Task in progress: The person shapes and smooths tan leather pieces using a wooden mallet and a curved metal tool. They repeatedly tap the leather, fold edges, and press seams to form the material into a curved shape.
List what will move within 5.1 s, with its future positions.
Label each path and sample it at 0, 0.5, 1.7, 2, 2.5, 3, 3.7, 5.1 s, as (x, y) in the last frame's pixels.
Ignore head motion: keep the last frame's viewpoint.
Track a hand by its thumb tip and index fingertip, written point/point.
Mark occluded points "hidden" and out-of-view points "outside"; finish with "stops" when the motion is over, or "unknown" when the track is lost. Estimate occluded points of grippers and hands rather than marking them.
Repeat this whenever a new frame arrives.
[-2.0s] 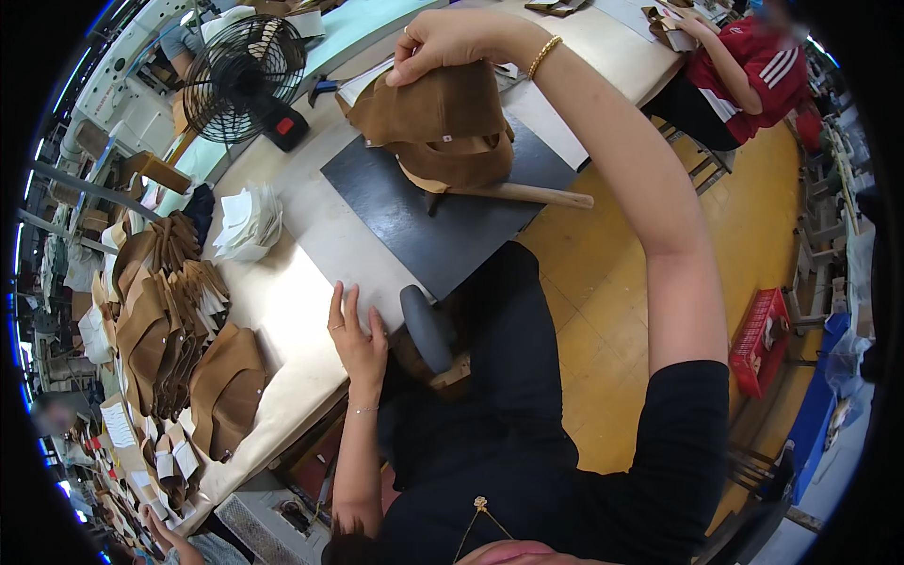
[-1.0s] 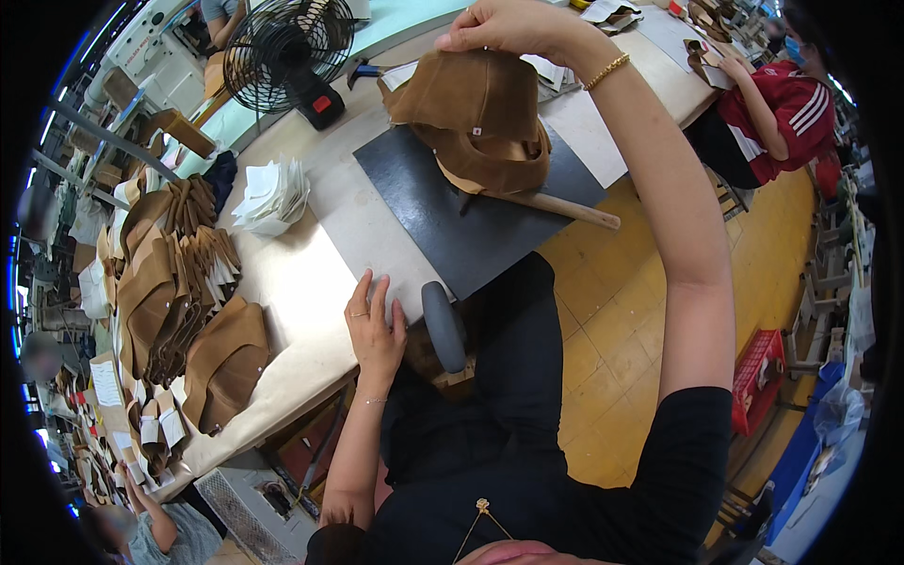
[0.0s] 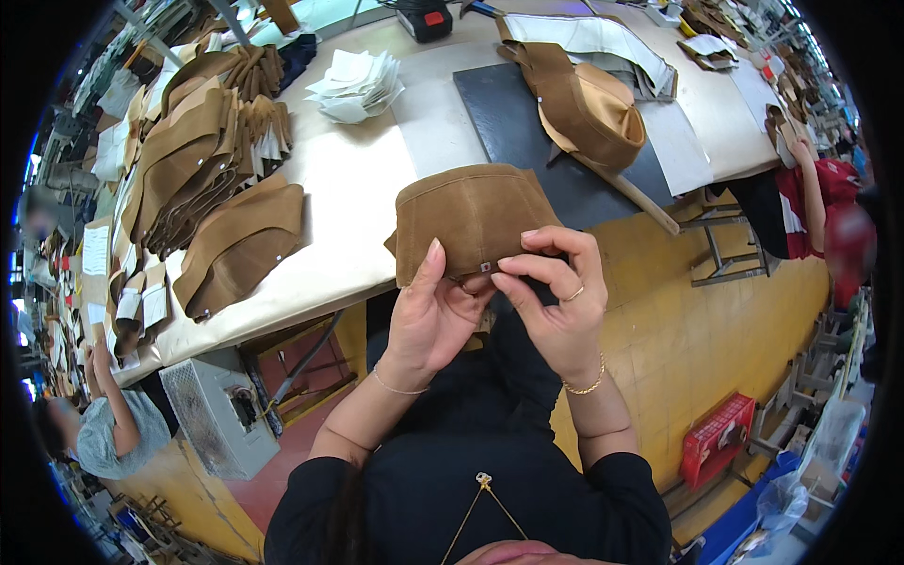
tan leather shoe upper: (470, 219) (482, 220) (469, 202) (477, 204) (481, 218) (474, 234) (404, 133) (428, 226)
small white sticker: (484, 267) (508, 268) hidden hidden (663, 195) stops
left hand: (418, 245)/(463, 218) (434, 248)/(483, 221) (390, 229)/(433, 204) (400, 234)/(445, 213) (416, 247)/(472, 228) (450, 373)/(479, 359) (425, 221)/(331, 163) (371, 283)/(334, 246)
right hand: (497, 277)/(508, 259) (507, 273)/(520, 262) (654, 211)/(654, 218) (657, 192)/(659, 200) (569, 295)/(555, 296) (547, 230)/(513, 222) (389, 96)/(431, 146) (397, 324)/(390, 281)

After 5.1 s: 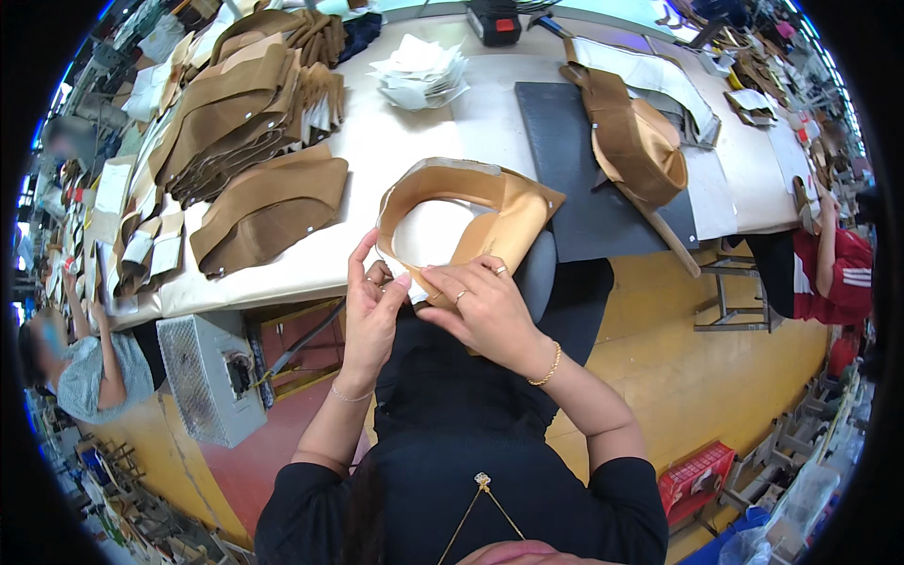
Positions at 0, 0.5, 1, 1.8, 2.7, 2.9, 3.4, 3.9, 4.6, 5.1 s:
tan leather shoe upper: (473, 226) (468, 234) (466, 228) (464, 233) (454, 236) (455, 243) (454, 237) (458, 256) (472, 264) (493, 252)
left hand: (406, 272)/(374, 228) (407, 282)/(376, 236) (404, 271)/(368, 225) (431, 313)/(422, 308) (434, 325)/(420, 334) (408, 280)/(388, 299) (422, 299)/(415, 307) (416, 302)/(401, 316) (429, 282)/(418, 288) (522, 314)/(501, 321)
right hand: (426, 316)/(428, 273) (439, 316)/(429, 278) (444, 311)/(437, 282) (462, 311)/(457, 300) (469, 258)/(476, 261) (457, 287)/(463, 285) (433, 318)/(432, 287) (445, 276)/(453, 267) (425, 312)/(435, 260) (521, 315)/(508, 288)

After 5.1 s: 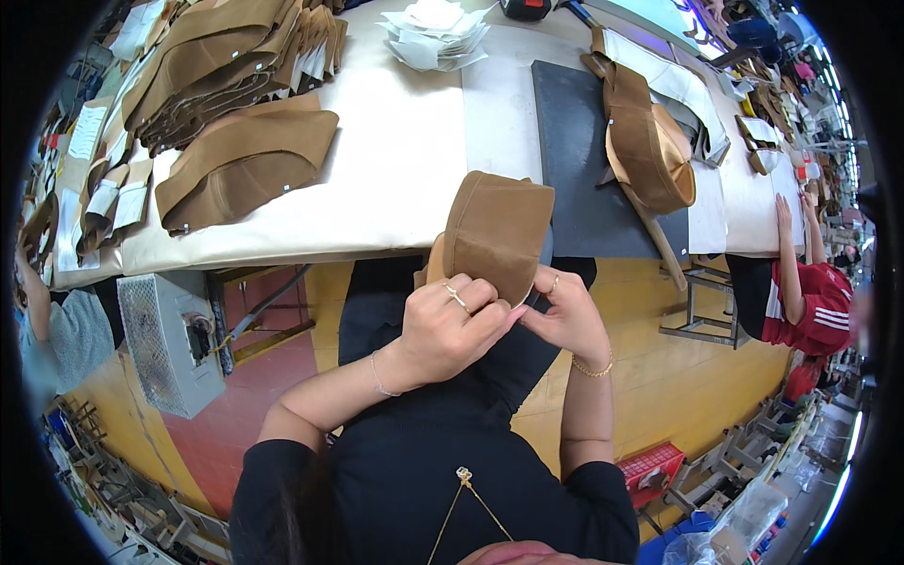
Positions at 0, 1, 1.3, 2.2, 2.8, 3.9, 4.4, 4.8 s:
tan leather shoe upper: (492, 237) (514, 245) (514, 246) (516, 260) (521, 278) (455, 263) (481, 364) (511, 320)
left hand: (514, 309)/(494, 315) (525, 322)/(511, 327) (527, 321)/(511, 326) (475, 322)/(446, 247) (506, 307)/(504, 285) (386, 244)/(406, 215) (494, 341)/(461, 333) (517, 293)/(488, 290)
right hand: (510, 308)/(502, 278) (521, 313)/(517, 296) (521, 314)/(516, 296) (571, 292)/(565, 242) (572, 298)/(563, 246) (412, 379)/(423, 351) (552, 327)/(534, 348) (559, 291)/(551, 307)

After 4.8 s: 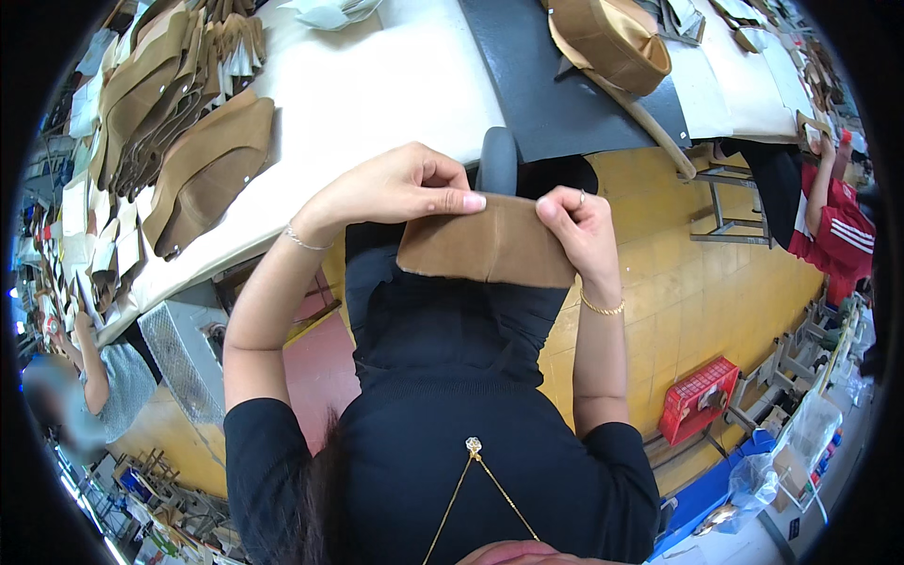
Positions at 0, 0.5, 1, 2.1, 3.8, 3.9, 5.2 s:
tan leather shoe upper: (487, 243) (494, 195) (495, 199) (497, 198) (499, 201) (499, 203) (495, 196)
wooden-handled hammer: (636, 110) (636, 110) (636, 110) (579, 172) (556, 223) (558, 224) (610, 257)
left hand: (480, 210)/(454, 216) (496, 211)/(470, 158) (482, 243)/(470, 158) (492, 233)/(474, 159) (493, 239)/(475, 163) (493, 239)/(474, 163) (475, 245)/(473, 157)
right hand: (533, 199)/(533, 220) (518, 160)/(529, 177) (604, 117)/(621, 111) (577, 184)/(563, 141) (560, 240)/(551, 192) (557, 238)/(548, 189) (575, 266)/(591, 221)

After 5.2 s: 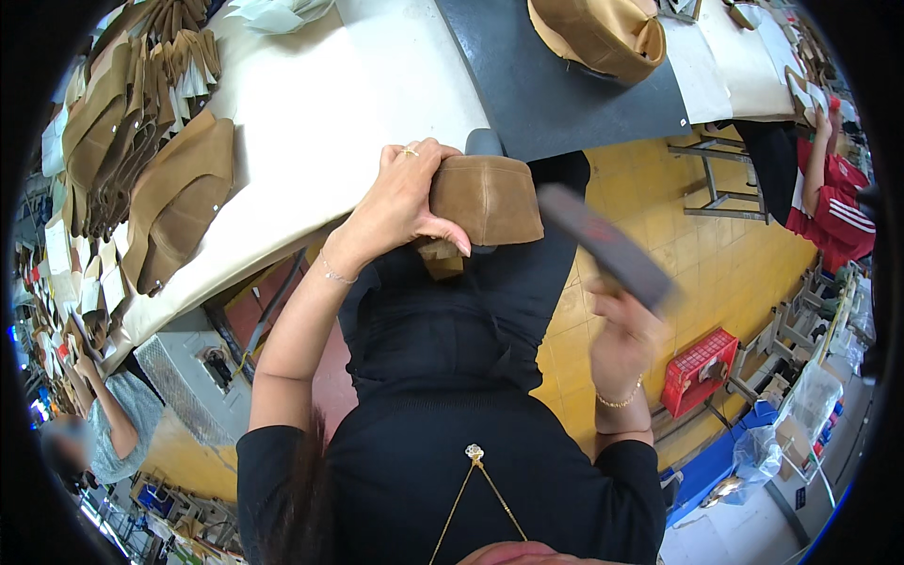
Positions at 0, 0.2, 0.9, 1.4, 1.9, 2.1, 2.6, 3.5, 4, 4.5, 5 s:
tan leather shoe upper: (484, 202) (491, 201) (485, 199) (488, 199) (486, 201) (485, 202) (482, 200) (482, 203) (491, 201) (507, 198) (510, 192)
wooden-handled hammer: (614, 275) (551, 274) (550, 289) (559, 281) (574, 229) (583, 208) (577, 242) (580, 86) stops
left hand: (465, 257)/(457, 159) (473, 253)/(460, 157) (464, 255)/(462, 157) (465, 254)/(461, 159) (469, 255)/(461, 159) (469, 256)/(461, 157) (466, 256)/(458, 160) (470, 226)/(449, 170) (463, 255)/(485, 218) (472, 228)/(486, 193) (468, 210)/(487, 184)
right hand: (575, 283)/(594, 240) (546, 285)/(553, 243) (543, 308)/(526, 287) (550, 298)/(532, 267) (563, 244)/(540, 192) (568, 229)/(556, 171) (560, 258)/(544, 215) (547, 130)/(550, 110) (533, 246)/(510, 229) (517, 250)/(502, 214) (488, 228)/(495, 206)

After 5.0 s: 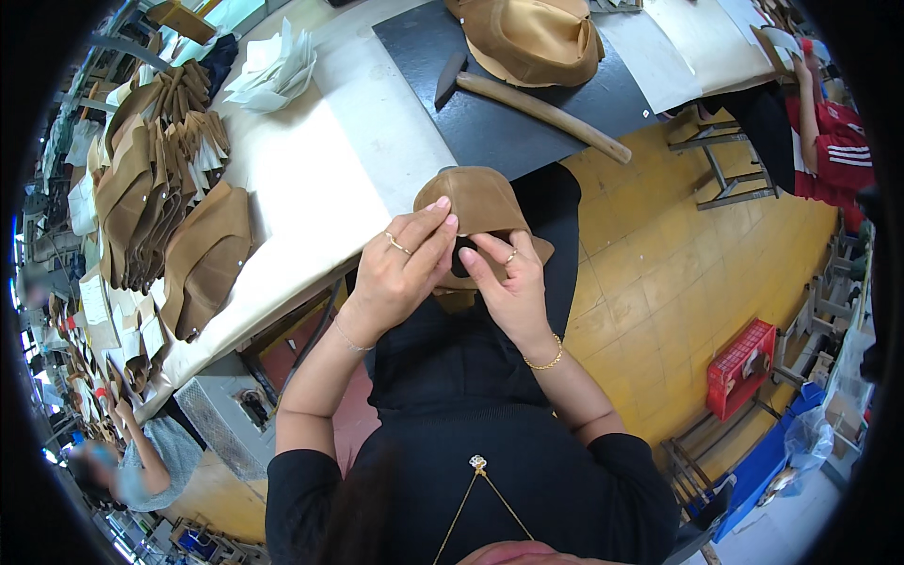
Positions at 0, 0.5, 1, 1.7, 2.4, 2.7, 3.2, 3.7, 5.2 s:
tan leather shoe upper: (477, 219) (496, 231) (498, 227) stops
left hand: (444, 242)/(451, 216) (438, 206)/(444, 176) (424, 176)/(429, 161) (426, 176)/(429, 165) (430, 179)/(430, 166) (435, 176)/(437, 160) (430, 168)/(430, 162) (433, 171)/(435, 164) (439, 183)/(412, 186)
right hand: (465, 255)/(470, 234) (461, 200)/(462, 192) (456, 173)/(451, 176) (437, 177)/(440, 177) (444, 173)/(446, 173) (446, 174)/(448, 173) (440, 174)/(445, 174) (442, 177)/(448, 186) (439, 188)/(438, 186)

